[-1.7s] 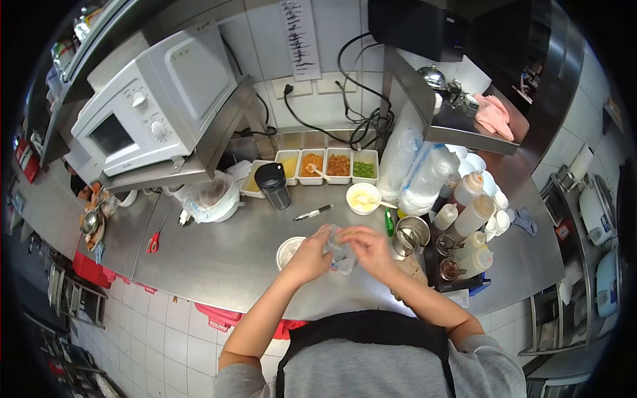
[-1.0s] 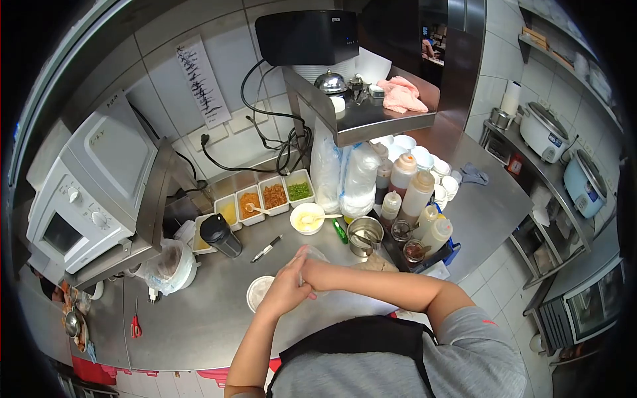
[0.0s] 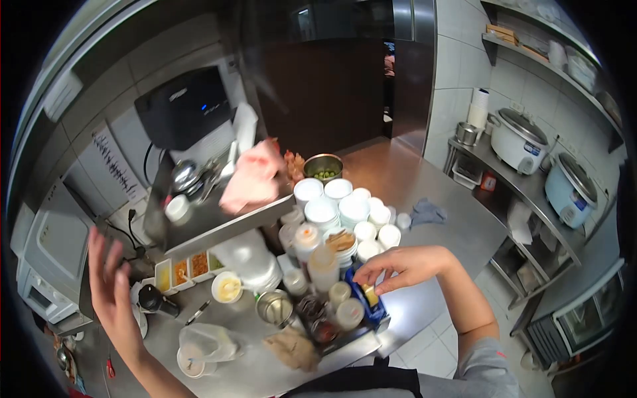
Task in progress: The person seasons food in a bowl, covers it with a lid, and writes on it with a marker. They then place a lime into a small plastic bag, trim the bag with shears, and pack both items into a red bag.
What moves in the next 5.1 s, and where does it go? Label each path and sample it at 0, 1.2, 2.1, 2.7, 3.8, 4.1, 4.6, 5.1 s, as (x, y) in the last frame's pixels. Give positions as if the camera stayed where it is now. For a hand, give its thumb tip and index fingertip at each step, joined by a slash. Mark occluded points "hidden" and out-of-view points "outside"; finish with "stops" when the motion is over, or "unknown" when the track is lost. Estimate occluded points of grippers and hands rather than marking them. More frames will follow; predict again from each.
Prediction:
small clear plastic bag: (209, 343) (209, 343) (209, 343) (210, 337) (253, 347) (253, 351) (258, 342) (255, 344)
small green limes: hidden (321, 177) (335, 168) (197, 356) hidden hidden hidden hidden
left hand: (115, 270)/(100, 239) (111, 238)/(112, 231) (140, 209)/(136, 202) (202, 356)/(192, 340) (246, 354)/(226, 335) (238, 347)/(246, 333) (255, 357)/(242, 337) (243, 362)/(242, 355)
right hand: (378, 293)/(359, 279) (324, 188)/(317, 183) (331, 158)/(327, 170) (200, 368)/(198, 365) (236, 361)/(234, 356) (241, 359)/(232, 350) (238, 341)/(237, 342) (242, 313)/(241, 327)

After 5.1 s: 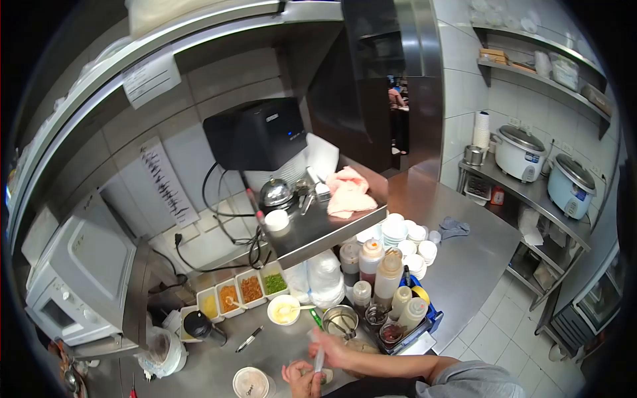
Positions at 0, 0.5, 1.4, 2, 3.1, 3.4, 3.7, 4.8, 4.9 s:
small clear plastic bag: (318, 360) (294, 349) (301, 367) (304, 369) (312, 370) (315, 372) (317, 373) (309, 373) (309, 372)
left hand: (320, 374)/(318, 368) (309, 363)/(302, 363) (310, 363)/(301, 347) (306, 368)/(300, 360) (306, 367)/(303, 369) (308, 371)/(305, 372) (307, 371)/(306, 368) (316, 373)/(312, 369) (316, 376)/(313, 373)
right hand: (314, 327)/(314, 341) (288, 350)/(296, 350) (306, 367)/(296, 359) (307, 367)/(301, 360) (311, 366)/(304, 358) (314, 370)/(311, 366) (313, 368)/(313, 367) (308, 370)/(311, 371) (308, 372)/(310, 377)

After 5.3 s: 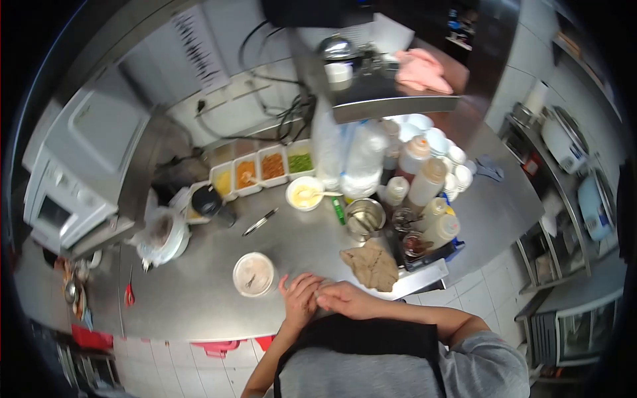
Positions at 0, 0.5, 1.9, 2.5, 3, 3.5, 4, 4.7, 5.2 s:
small clear plastic bag: (320, 263) (320, 257) hidden (295, 275) (309, 269) (296, 251) (307, 252) stops
small green limes: hidden (323, 267) hidden (311, 259) stops
red-handled shears: (129, 292) (129, 292) (143, 300) (312, 288) (344, 290) (338, 270) (332, 241) stops
scrap of clear plastic: hidden hidden hidden hidden hidden (343, 249) (343, 336) hidden hidden
left hand: (318, 291)/(319, 286) (318, 269)/(312, 263) (142, 304)/(143, 307) (317, 303)/(310, 284) (316, 258)/(311, 239) (333, 259)/(332, 247) (339, 345)/(350, 334) (352, 342)/(353, 338) (350, 353)/(349, 340)
right hand: (319, 301)/(322, 308) (361, 309)/(349, 300) (220, 288)/(215, 290) (315, 314)/(315, 290) (340, 316)/(357, 286) (330, 284)/(340, 269) (341, 260)/(345, 256) (374, 281)/(372, 272) (381, 338)/(380, 323)

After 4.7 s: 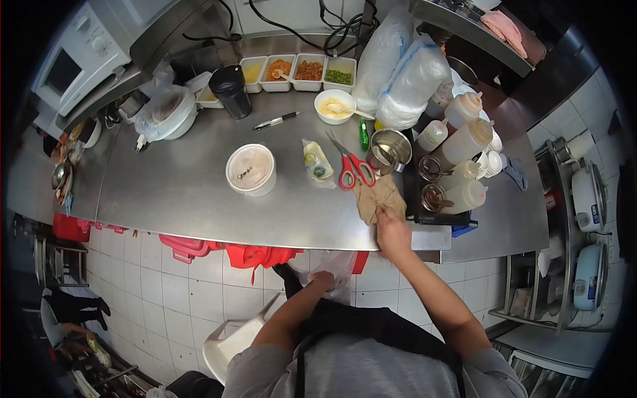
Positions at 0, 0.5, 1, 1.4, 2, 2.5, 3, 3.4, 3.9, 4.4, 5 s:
red carrier bag: (360, 263) (360, 263) (360, 264) (357, 264) (365, 270) (317, 300) (179, 284) (131, 262) (119, 209) (122, 239) (118, 247)
left hand: (325, 285)/(327, 281) (321, 295)/(325, 280) (321, 286)/(325, 273) (323, 291)/(327, 278) (361, 291)/(361, 265) (307, 291)/(295, 289) (153, 302)/(163, 297) (139, 277)/(148, 258) (119, 223)/(123, 210) (108, 231)/(108, 218) (116, 249)/(108, 236)
right hand: (377, 221)/(378, 211) (358, 291)/(362, 274) (362, 266)/(372, 246) (359, 259)/(362, 259) (371, 258)/(368, 262) (344, 276)/(345, 266) (268, 261)/(270, 264) (184, 290)/(180, 288) (147, 219)/(138, 208) (150, 194)/(152, 183) (147, 222)/(150, 222)

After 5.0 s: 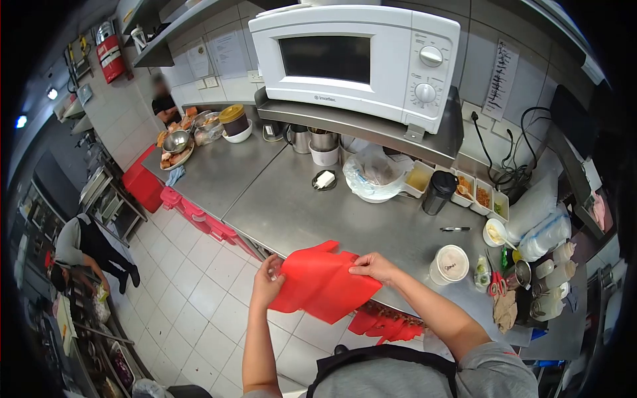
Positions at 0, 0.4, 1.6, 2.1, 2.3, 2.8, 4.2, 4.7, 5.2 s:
small clear plastic bag: (483, 272) (483, 272) (483, 272) (483, 272) (483, 272) (483, 272) (483, 272) (483, 272) (451, 253)
white lidded paper bowl with writing: (450, 265) (450, 265) (450, 265) (444, 253) (413, 226) (376, 234) (339, 226) stops
red carrier bag: (322, 283) (370, 306) (404, 308) (351, 246) (355, 235) (367, 232) (337, 206) (328, 215) (345, 223)
white wrapped napkin packet: hidden hidden hidden hidden hidden hidden hidden (318, 218) (330, 229)
left hand: (283, 275)/(277, 257) (354, 294)/(351, 300) (333, 329)/(344, 312) (300, 245)/(313, 208) (353, 237)/(363, 201) (345, 226)/(341, 183) (310, 226)/(312, 195) (305, 224)/(305, 185) (315, 231)/(322, 193)
right hand: (349, 270)/(350, 271) (350, 303)/(357, 294) (450, 283)/(449, 269) (452, 267)/(447, 229) (433, 240)/(419, 198) (376, 249)/(378, 215) (399, 146)/(403, 143) (322, 223)/(323, 217) (465, 265)/(482, 247)

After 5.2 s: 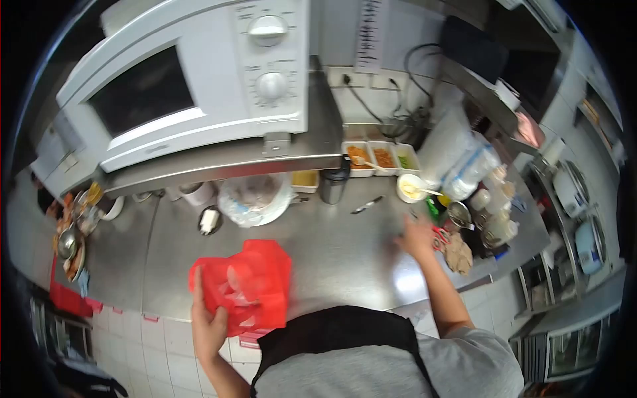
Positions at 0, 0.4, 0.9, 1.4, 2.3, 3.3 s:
small clear plastic bag: (376, 248) (303, 270) (266, 273) (241, 274) (241, 274) hidden
small green limes: hidden (308, 267) hidden hidden (250, 270) hidden
red carrier bag: (246, 287) (242, 290) (235, 287) (245, 277) (248, 287) (511, 262)
left hand: (221, 313)/(203, 267) (220, 306)/(197, 263) (210, 311)/(190, 269) (194, 309)/(177, 271) (202, 319)/(177, 278) (353, 249)/(356, 219)
right hand: (396, 240)/(406, 214) (312, 288)/(291, 251) (250, 291)/(227, 285) (435, 173)/(396, 133) (266, 308)/(257, 309) (525, 241)/(520, 218)

